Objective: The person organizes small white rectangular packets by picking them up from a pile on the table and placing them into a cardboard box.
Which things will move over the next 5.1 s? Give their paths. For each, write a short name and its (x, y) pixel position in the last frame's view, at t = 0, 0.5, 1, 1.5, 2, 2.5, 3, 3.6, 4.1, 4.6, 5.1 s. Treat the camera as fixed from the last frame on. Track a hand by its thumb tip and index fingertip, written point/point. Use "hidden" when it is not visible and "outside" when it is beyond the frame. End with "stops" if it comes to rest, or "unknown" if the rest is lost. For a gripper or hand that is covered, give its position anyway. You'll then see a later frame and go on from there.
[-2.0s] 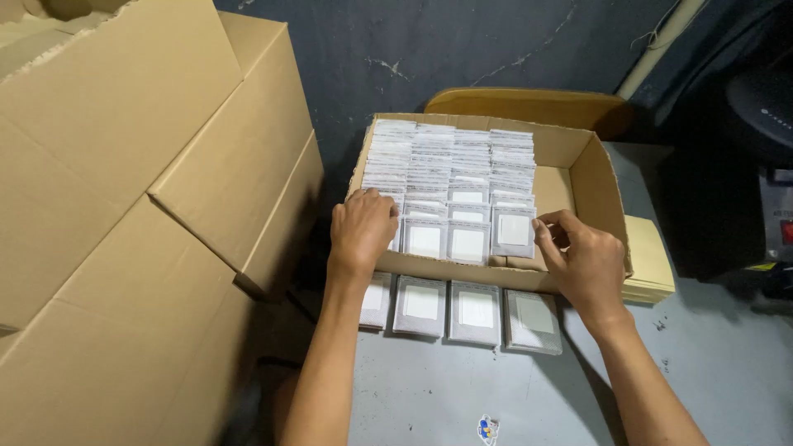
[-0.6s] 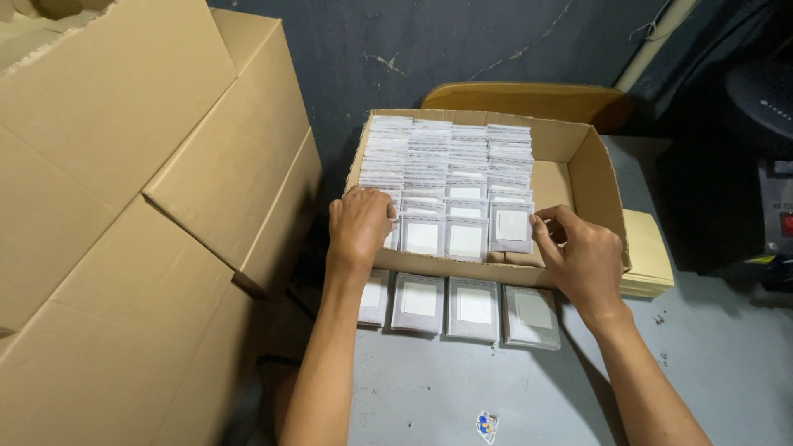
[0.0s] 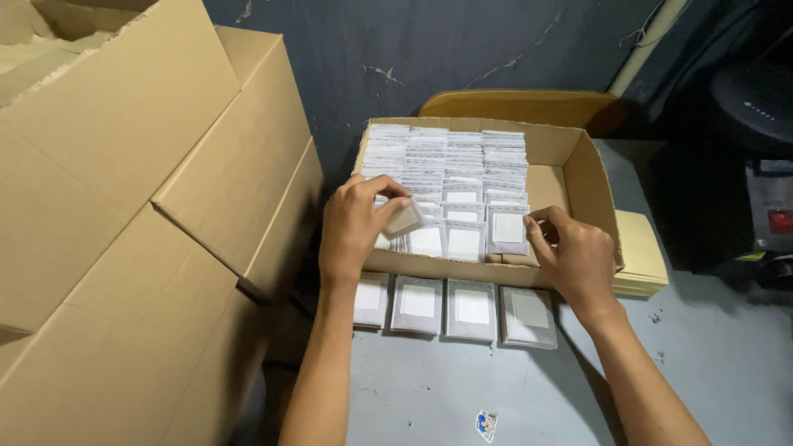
small bunch of white packets: (400, 219) (484, 236) (502, 218) (504, 227) (510, 261) (510, 255) (510, 220) (496, 225) (509, 261) (503, 260) (512, 259)
left hand: (405, 208)/(403, 202) (478, 218)/(470, 209) (497, 226)/(488, 219) (488, 226)/(479, 241) (503, 240)/(494, 246) (508, 253)/(496, 248) (511, 253)/(494, 241) (472, 224)/(473, 237) (504, 272)/(523, 277) (510, 243)/(498, 244) (493, 233)/(494, 251)
right hand: (530, 224)/(536, 225) (501, 251)/(506, 240) (521, 235)/(518, 230) (527, 228)/(522, 228) (512, 240)/(515, 250) (524, 232)/(522, 229) (511, 236)/(528, 206) (533, 227)/(521, 205) (528, 256)/(544, 199) (521, 247)/(518, 226) (513, 246)/(518, 242)

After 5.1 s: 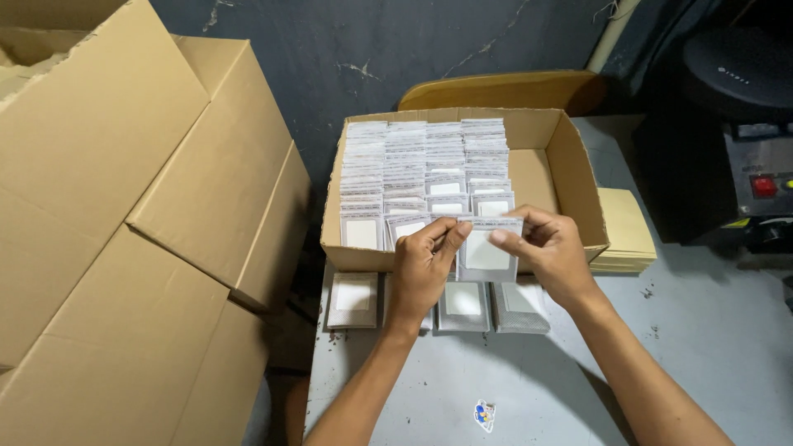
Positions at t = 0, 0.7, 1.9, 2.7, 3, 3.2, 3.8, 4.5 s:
small bunch of white packets: (488, 249) (486, 259) (479, 256) (471, 224) (479, 226) (474, 236) (479, 251) (480, 223)
left hand: (465, 225)/(469, 243) (477, 240)/(450, 200) (480, 255)/(460, 203) (468, 238)/(432, 189) (471, 243)/(445, 193) (462, 227)/(457, 220) (463, 228)/(468, 239) (470, 240)/(454, 207)
right hand: (489, 236)/(494, 232) (485, 245)/(481, 234) (496, 227)/(503, 197) (489, 229)/(501, 192) (496, 225)/(510, 186) (493, 231)/(507, 189) (504, 217)/(515, 188) (488, 239)/(512, 178)

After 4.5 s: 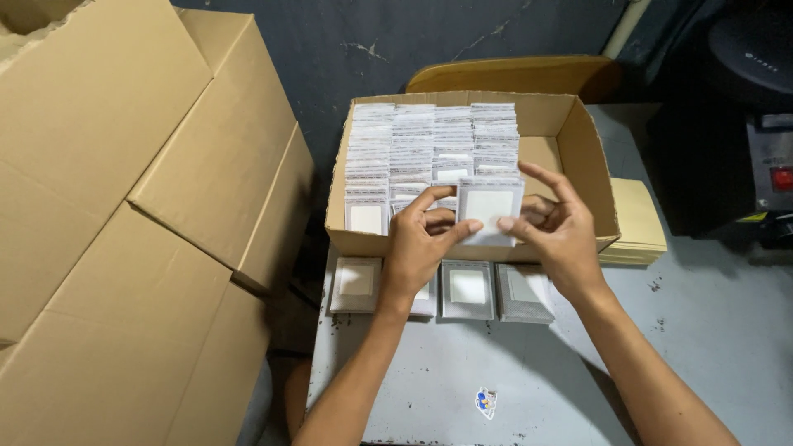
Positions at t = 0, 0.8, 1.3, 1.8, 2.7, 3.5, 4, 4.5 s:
small bunch of white packets: (489, 211) (485, 199) (482, 197) (488, 197) (481, 198) (492, 223) (481, 240) (478, 238)
left hand: (479, 228)/(463, 193) (468, 218)/(448, 181) (471, 221)/(445, 177) (472, 220)/(445, 176) (464, 211)/(441, 180) (481, 240)/(463, 190) (473, 219)/(471, 220) (469, 214)/(467, 214)
right hand: (498, 227)/(524, 164) (498, 216)/(517, 169) (491, 230)/(507, 174) (495, 222)/(511, 171) (497, 216)/(512, 172) (508, 212)/(528, 168) (504, 210)/(514, 169) (505, 211)/(520, 166)

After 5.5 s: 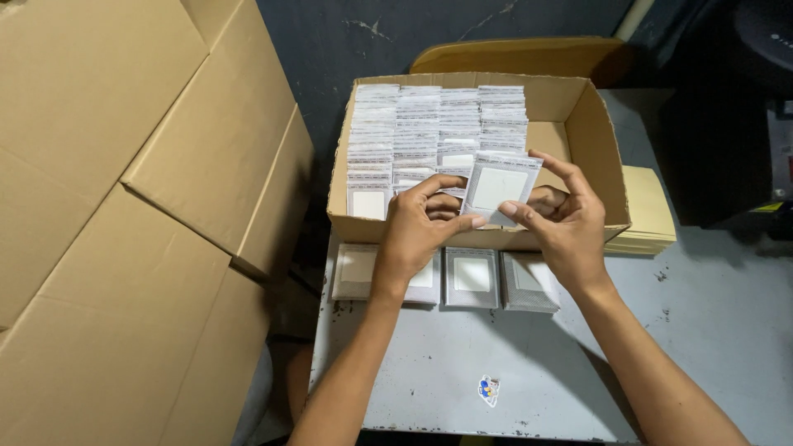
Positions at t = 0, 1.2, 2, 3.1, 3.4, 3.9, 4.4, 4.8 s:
small bunch of white packets: (499, 190) (487, 183) (426, 258) (408, 277) stops
left hand: (482, 224)/(469, 184) (467, 201)/(459, 191) (406, 274)/(402, 267) (386, 292)/(378, 272) (383, 291)/(379, 273) (384, 290)/(382, 277) stops
right hand: (503, 209)/(536, 149) (504, 206)/(529, 151) (508, 207)/(521, 165) (423, 313)/(420, 285) stops

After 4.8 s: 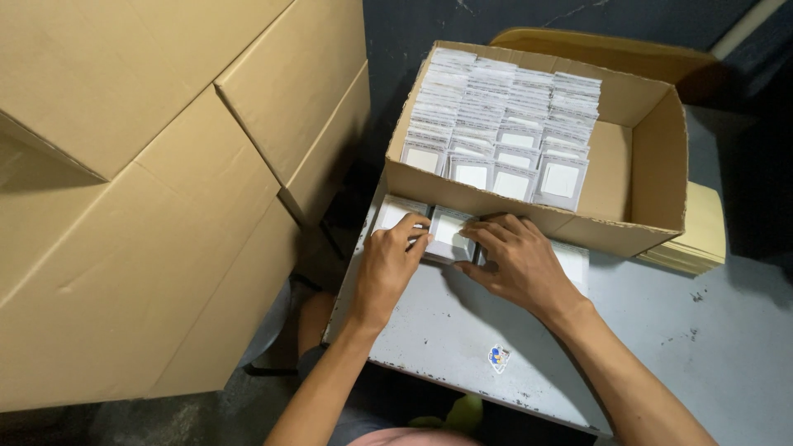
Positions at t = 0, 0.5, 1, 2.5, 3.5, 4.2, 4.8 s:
left hand: (428, 237)/(431, 226) (430, 239)/(431, 225) (410, 230)/(410, 218) (414, 219)/(410, 229) (426, 207)/(427, 186) (467, 180)/(478, 154) (474, 173)/(482, 159)
right hand: (459, 264)/(464, 237) (462, 264)/(465, 239) (457, 259)/(453, 250) (529, 216)/(520, 231) (580, 187)/(575, 188) (588, 185)/(583, 189) (592, 185)/(586, 190)

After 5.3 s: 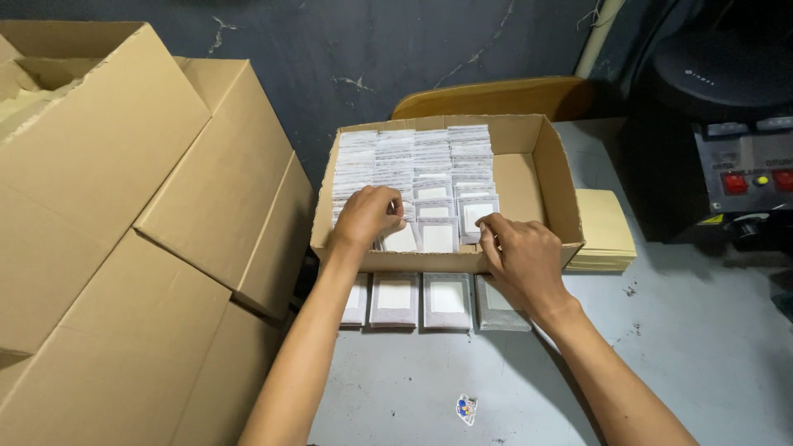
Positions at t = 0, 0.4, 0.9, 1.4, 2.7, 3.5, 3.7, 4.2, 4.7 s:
small bunch of white packets: (399, 237) (395, 236) (401, 237) (395, 236) (451, 222) (443, 254) (444, 258) (434, 265) (454, 247)
left hand: (399, 227)/(398, 222) (395, 228)/(398, 223) (401, 239)/(404, 221) (402, 229)/(408, 220) (435, 237)/(431, 247) (419, 243)/(420, 249) (425, 245)/(423, 251) (420, 241)/(421, 248) (439, 259)/(417, 221)
right hand: (488, 229)/(485, 232) (486, 231)/(486, 233) (488, 229)/(487, 233) (487, 229)/(487, 232) (466, 234)/(464, 223) (457, 258)/(455, 250) (455, 246)/(453, 251) (453, 247)/(449, 252) (454, 265)/(463, 238)

